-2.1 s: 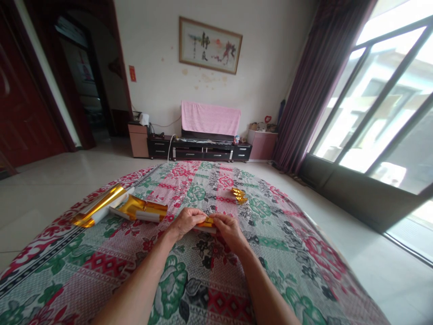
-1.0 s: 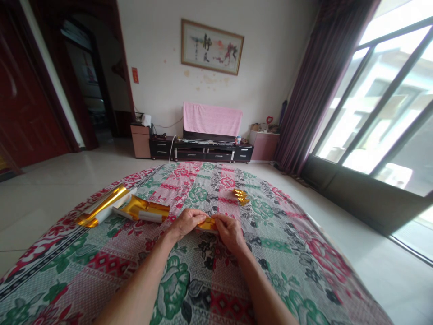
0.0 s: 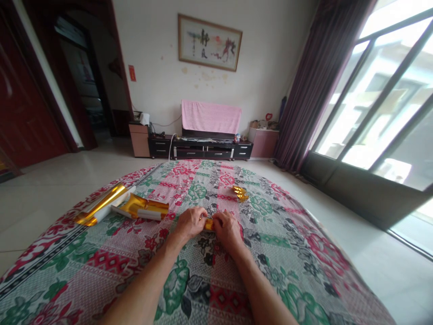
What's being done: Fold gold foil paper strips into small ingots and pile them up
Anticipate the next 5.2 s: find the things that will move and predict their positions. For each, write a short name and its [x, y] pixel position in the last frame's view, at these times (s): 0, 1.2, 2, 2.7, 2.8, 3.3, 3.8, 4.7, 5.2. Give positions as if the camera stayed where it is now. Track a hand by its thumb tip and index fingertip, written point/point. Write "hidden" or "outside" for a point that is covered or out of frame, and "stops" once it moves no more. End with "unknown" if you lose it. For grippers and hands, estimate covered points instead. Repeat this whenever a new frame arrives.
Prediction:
left hand: [204, 218]/[207, 217] [204, 218]/[206, 219] [204, 218]/[205, 218] [203, 218]/[205, 219] [204, 218]/[205, 219] [200, 217]/[202, 219] [194, 214]/[195, 217] [197, 212]/[199, 212] [201, 219]/[203, 219]

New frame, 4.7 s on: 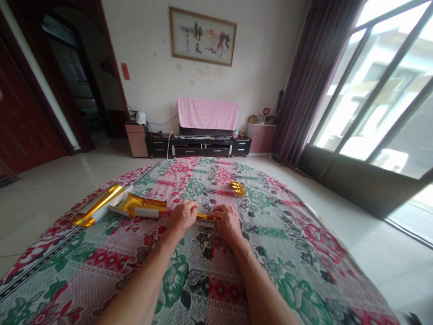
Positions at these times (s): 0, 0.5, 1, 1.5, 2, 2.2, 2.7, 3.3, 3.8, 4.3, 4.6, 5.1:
small gold foil paper strip with white backing: [205, 218] [207, 219] [212, 217] [210, 221] [209, 203] [209, 204] [209, 207] [211, 206] [211, 204] [212, 203] [209, 204] [207, 206]
left hand: [195, 208]/[197, 208] [199, 215]/[201, 215] [207, 213]/[208, 215] [207, 215]/[208, 217] [204, 205]/[205, 207] [206, 205]/[206, 207] [207, 205]/[208, 207] [208, 204]/[211, 206] [208, 205]/[212, 205] [202, 200]/[207, 197] [206, 204]/[208, 201] [205, 203]/[206, 202]
right hand: [217, 217]/[207, 214] [219, 215]/[209, 212] [219, 207]/[215, 214] [216, 207]/[212, 207] [209, 212]/[216, 195] [209, 213]/[214, 196] [217, 205]/[213, 197] [214, 208]/[208, 201] [211, 210]/[208, 204] [211, 209]/[211, 202] [208, 210]/[208, 205] [218, 201]/[209, 200]

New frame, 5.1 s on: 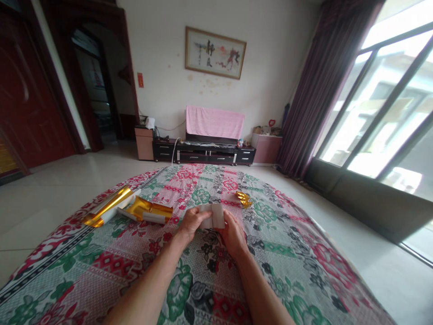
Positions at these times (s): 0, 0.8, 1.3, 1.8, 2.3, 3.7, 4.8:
small gold foil paper strip with white backing: [214, 216] [212, 218] [214, 213] [213, 223] [213, 224] [212, 227] [212, 229]
left hand: [212, 213]/[212, 211] [212, 216]/[213, 215] [216, 217]/[218, 212] [212, 223]/[213, 224] [210, 221]/[214, 212] [211, 231]/[213, 225] [213, 232]/[212, 225]
right hand: [225, 212]/[215, 210] [216, 217]/[215, 212] [218, 217]/[218, 215] [219, 217]/[217, 217] [222, 223]/[219, 217] [219, 231]/[219, 227] [221, 235]/[212, 235]

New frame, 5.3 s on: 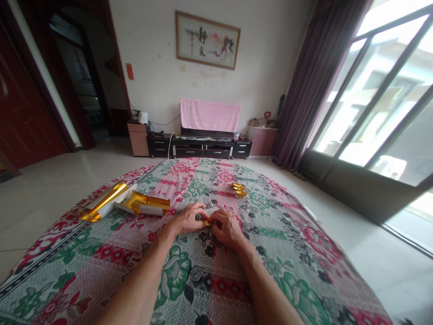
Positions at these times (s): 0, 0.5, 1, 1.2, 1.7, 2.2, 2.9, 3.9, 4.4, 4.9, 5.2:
left hand: [203, 225]/[207, 220] [204, 219]/[207, 220] [204, 221]/[206, 221] [205, 218]/[205, 221] [204, 216]/[205, 220] [204, 217]/[204, 221] [204, 217]/[204, 220] [203, 216]/[203, 220] stops
right hand: [216, 226]/[208, 223] [209, 222]/[207, 223] [211, 218]/[211, 223] [212, 217]/[211, 223] stops

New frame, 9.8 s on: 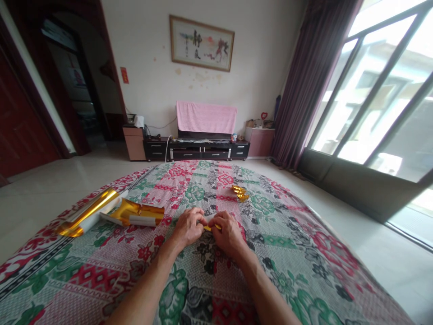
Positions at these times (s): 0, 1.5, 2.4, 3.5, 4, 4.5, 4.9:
left hand: [199, 225]/[206, 226] [203, 220]/[206, 222] [202, 224]/[209, 225] [208, 228]/[214, 231] [209, 227]/[214, 230] [209, 228]/[215, 230] [207, 230]/[215, 229]
right hand: [215, 227]/[209, 227] [211, 218]/[211, 215] [211, 219]/[215, 211] [216, 233]/[212, 236] [213, 236]/[211, 235] [215, 236]/[211, 239] [215, 232]/[213, 234]

